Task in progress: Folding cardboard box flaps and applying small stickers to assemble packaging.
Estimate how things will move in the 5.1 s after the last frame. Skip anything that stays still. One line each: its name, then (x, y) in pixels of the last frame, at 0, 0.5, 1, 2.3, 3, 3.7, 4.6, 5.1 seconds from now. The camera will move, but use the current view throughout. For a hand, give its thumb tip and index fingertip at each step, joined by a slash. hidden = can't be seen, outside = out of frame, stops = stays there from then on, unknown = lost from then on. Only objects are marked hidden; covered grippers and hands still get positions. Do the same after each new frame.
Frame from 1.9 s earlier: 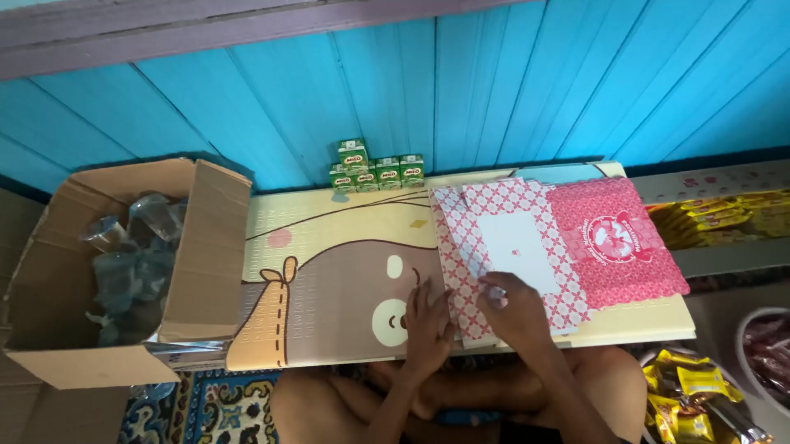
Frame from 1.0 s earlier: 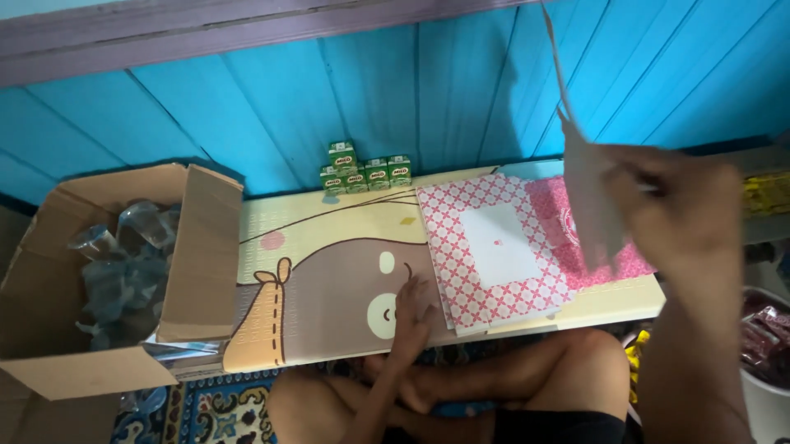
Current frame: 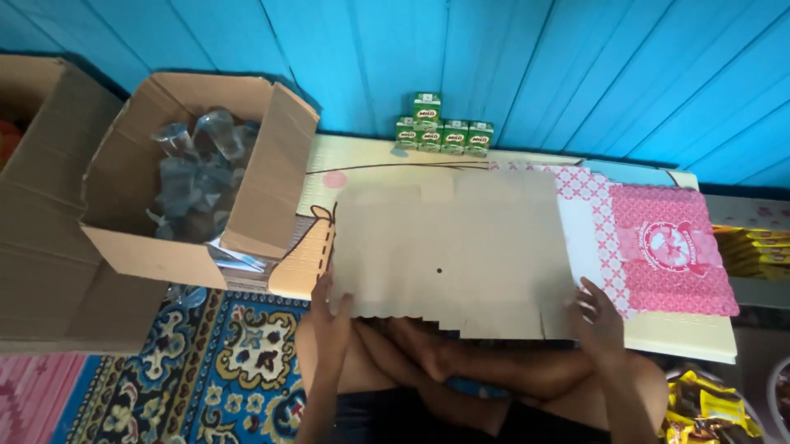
flat cardboard box blank, pink print with plain back: (454, 255) (453, 261) (453, 251) (443, 250) (442, 240) (437, 236) stops
left hand: (348, 300)/(331, 275) (454, 302)/(436, 267) (455, 294)/(433, 256) (454, 300)/(425, 255) (465, 301)/(444, 260) (517, 294)/(519, 257) stops
right hand: (570, 307)/(583, 283) (498, 297)/(514, 267) (488, 287)/(507, 253) (538, 303)/(550, 271) (535, 314)/(536, 299) (523, 333)/(538, 290) (530, 314)/(530, 295) (540, 317)/(533, 295)

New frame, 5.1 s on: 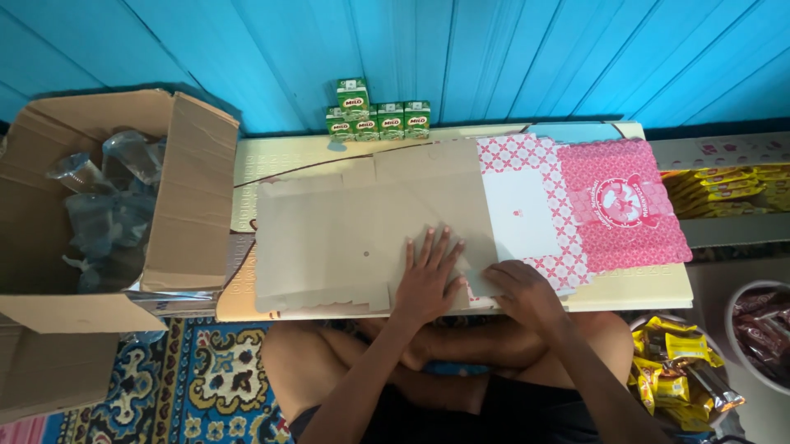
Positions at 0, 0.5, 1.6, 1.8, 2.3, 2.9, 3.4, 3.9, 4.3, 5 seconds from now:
left hand: (467, 277)/(463, 241) (466, 279)/(464, 243) (466, 280)/(464, 243) (465, 280)/(463, 244) (470, 296)/(468, 281) (462, 292)/(455, 255) (465, 292)/(447, 246) stops
right hand: (496, 292)/(485, 272) (503, 295)/(488, 278) (501, 289)/(491, 274) (502, 287)/(490, 272) (506, 298)/(488, 276) (492, 303)/(479, 280) (477, 293)/(466, 279) (472, 289)/(463, 281) (478, 287)/(467, 281) (507, 297)/(481, 276)

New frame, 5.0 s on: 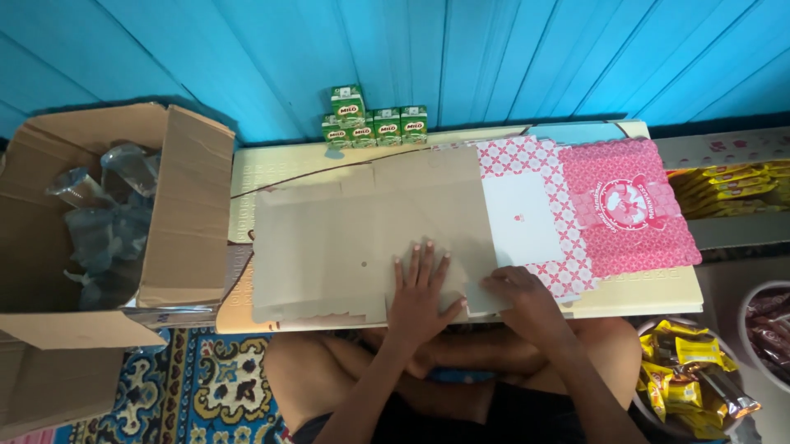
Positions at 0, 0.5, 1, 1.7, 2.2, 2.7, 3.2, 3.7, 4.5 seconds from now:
left hand: (467, 300)/(448, 254) (468, 301)/(449, 255) (466, 301)/(448, 254) (466, 301)/(447, 255) (465, 300)/(447, 255) (466, 301)/(447, 254) (465, 299)/(447, 255) (472, 312)/(466, 290) (485, 292)/(462, 282)
right hand: (509, 306)/(483, 285) (510, 305)/(489, 287) (512, 300)/(489, 286) (496, 308)/(479, 289) (477, 304)/(465, 289) (474, 296)/(467, 289) (488, 301)/(477, 286) (507, 301)/(492, 283) (488, 283)/(499, 284)

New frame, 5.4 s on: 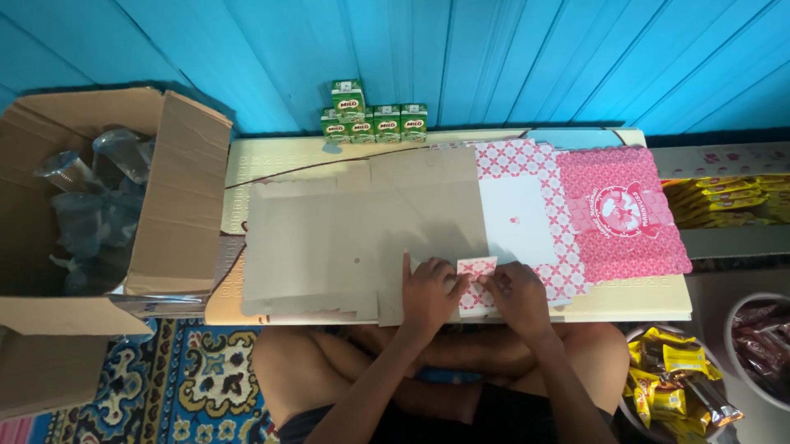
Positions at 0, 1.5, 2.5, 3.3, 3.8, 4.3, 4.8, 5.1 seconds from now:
left hand: (472, 275)/(453, 280) (466, 270)/(448, 267) (464, 295)/(449, 252) (463, 297)/(450, 256) (462, 292)/(449, 257) (455, 282)/(451, 257) stops

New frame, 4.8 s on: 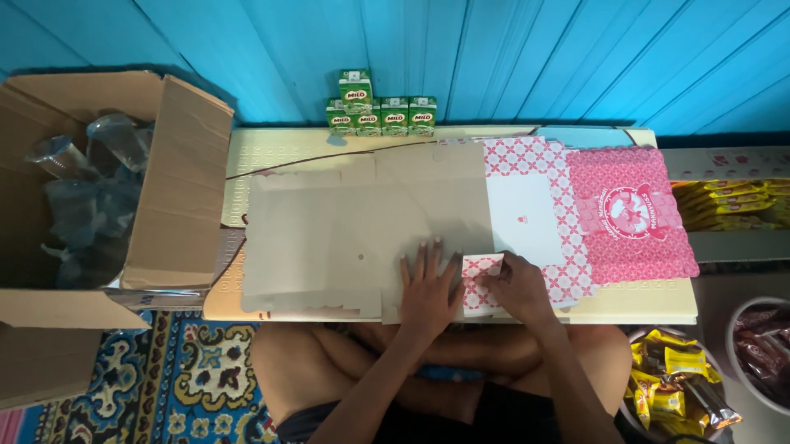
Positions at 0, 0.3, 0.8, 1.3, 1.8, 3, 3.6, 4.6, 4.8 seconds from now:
flat cardboard box blank, pink print with plain back: (369, 233) (369, 234) (370, 233) (370, 234) (369, 234) (391, 244) stops
left hand: (463, 283)/(459, 257) (464, 283)/(459, 257) (465, 283)/(459, 256) (464, 283)/(459, 256) (465, 282)/(458, 257) (494, 275)/(483, 279) (495, 268)/(484, 270) (494, 273)/(481, 265) (493, 272)/(481, 265)
right hand: (480, 282)/(494, 270) (485, 282)/(495, 271) (488, 283)/(498, 274) (480, 286)/(493, 270) (492, 284)/(498, 278) (517, 274)/(538, 258) (520, 272)/(522, 274) (494, 277)/(500, 284) (493, 283)/(515, 277)

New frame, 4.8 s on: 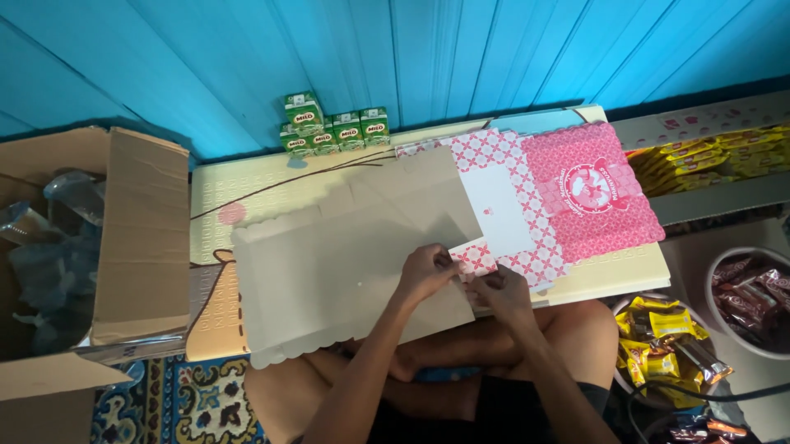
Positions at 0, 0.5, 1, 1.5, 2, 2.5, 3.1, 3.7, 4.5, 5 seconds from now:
left hand: (464, 268)/(453, 262) (464, 267)/(450, 260) (465, 266)/(451, 260) (459, 268)/(450, 263) (473, 314)/(475, 299) (495, 266)/(483, 216) stops
right hand: (464, 279)/(488, 269) (455, 278)/(490, 269) (483, 273)/(477, 274) (492, 276)/(485, 275) (523, 284)/(519, 271) (504, 303)/(505, 286) (500, 296)/(503, 281) (499, 280)/(502, 272) (502, 299)/(501, 282) (499, 299)/(500, 287)

